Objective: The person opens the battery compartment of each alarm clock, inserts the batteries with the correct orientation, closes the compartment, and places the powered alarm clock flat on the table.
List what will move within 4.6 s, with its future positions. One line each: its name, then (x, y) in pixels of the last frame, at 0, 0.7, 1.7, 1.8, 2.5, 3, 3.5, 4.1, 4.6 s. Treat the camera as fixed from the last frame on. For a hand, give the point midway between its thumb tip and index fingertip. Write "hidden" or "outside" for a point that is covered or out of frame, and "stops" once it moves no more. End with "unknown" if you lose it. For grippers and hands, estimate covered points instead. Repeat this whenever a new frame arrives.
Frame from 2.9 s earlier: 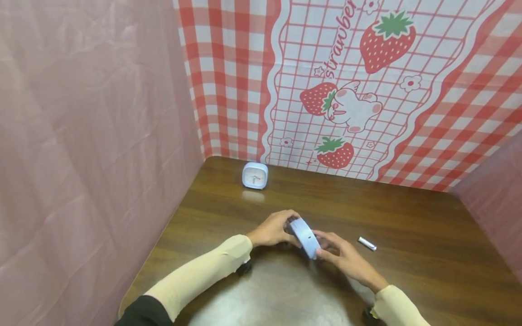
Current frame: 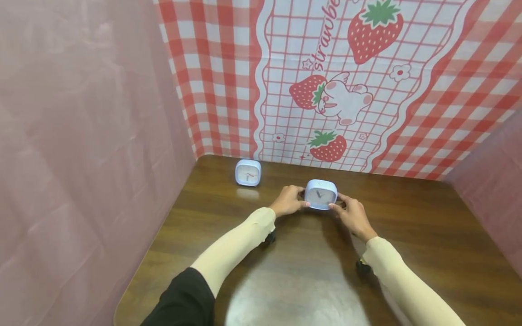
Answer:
light blue alarm clock: (321, 195) (325, 184) stops
left hand: (313, 198) (318, 187) (319, 185) (319, 185) (312, 192) (305, 199) (300, 213) (295, 234) (293, 243)
right hand: (336, 198) (339, 188) (340, 185) (340, 185) (341, 194) (339, 198) (333, 206) (326, 226) (322, 236)

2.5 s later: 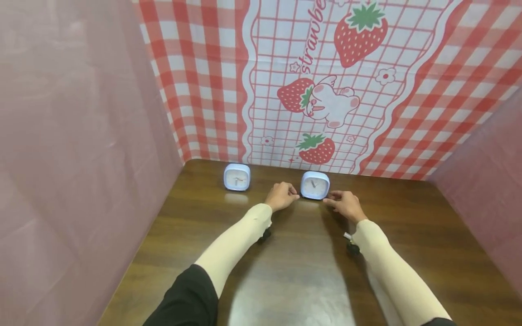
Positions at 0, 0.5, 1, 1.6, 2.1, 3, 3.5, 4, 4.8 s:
left hand: (302, 195) (294, 203) (290, 217) (285, 239) (283, 248) (248, 203) (228, 189) (221, 181) (229, 178)
right hand: (331, 196) (328, 200) (322, 209) (316, 229) (312, 240) (297, 223) (276, 209) (262, 197) (252, 187)

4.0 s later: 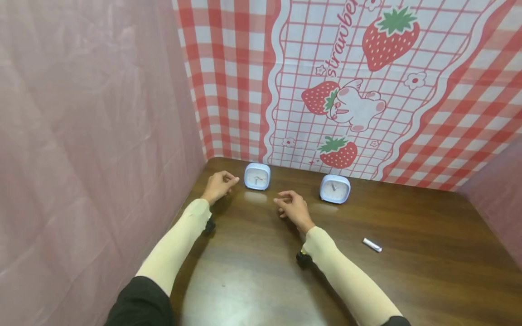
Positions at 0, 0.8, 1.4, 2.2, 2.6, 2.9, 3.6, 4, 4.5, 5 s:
light blue alarm clock: (257, 177) (257, 177) (256, 176) (259, 181) (265, 185) (271, 190) (290, 206) (297, 214) (307, 225) (311, 235)
left hand: (242, 179) (249, 177) (252, 175) (254, 180) (260, 185) (266, 190) (284, 207) (290, 216) (301, 227) (303, 236)
right hand: (282, 197) (272, 187) (270, 183) (273, 184) (280, 187) (287, 192) (306, 208) (312, 216) (323, 228) (327, 238)

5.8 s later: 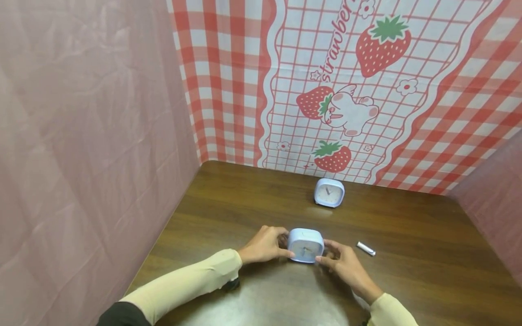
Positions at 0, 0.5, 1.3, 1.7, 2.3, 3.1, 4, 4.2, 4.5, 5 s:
light blue alarm clock: (305, 245) (304, 245) (304, 245) (304, 254) (300, 264) (300, 264) (299, 265) (299, 265) (299, 262) (300, 260)
left hand: (297, 246) (296, 247) (297, 244) (295, 252) (296, 264) (299, 263) (298, 263) (297, 261) (292, 256) (292, 256)
right hand: (322, 248) (322, 248) (324, 241) (322, 252) (317, 265) (316, 255) (307, 246) (307, 246) (312, 247) (315, 250)

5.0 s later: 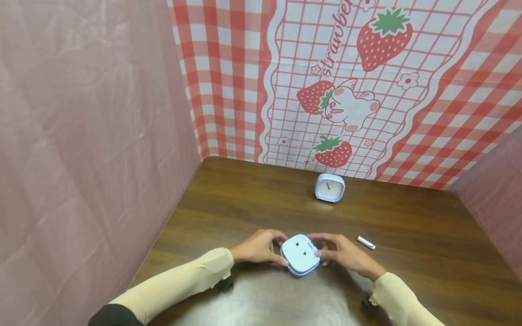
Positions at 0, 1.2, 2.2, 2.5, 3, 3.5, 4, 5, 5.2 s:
right hand: (315, 244) (316, 247) (315, 250) (313, 251) (312, 251) (307, 260) (307, 262) (307, 258) (308, 255)

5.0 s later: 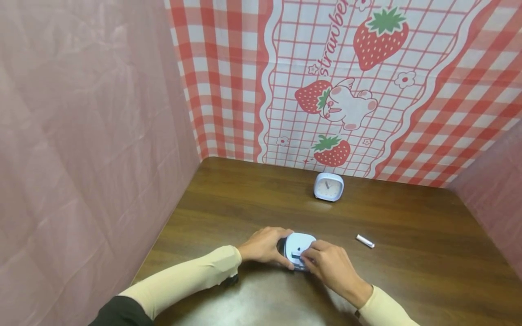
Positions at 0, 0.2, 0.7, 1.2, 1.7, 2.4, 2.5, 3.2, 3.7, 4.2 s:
light blue battery cover: (299, 259) (299, 255) (305, 250) (317, 247) (328, 247) (343, 255) (345, 256) (354, 261) stops
right hand: (306, 257) (307, 254) (315, 248) (325, 243) (336, 242) (351, 250) (353, 252) (362, 256) (365, 257) (373, 246)

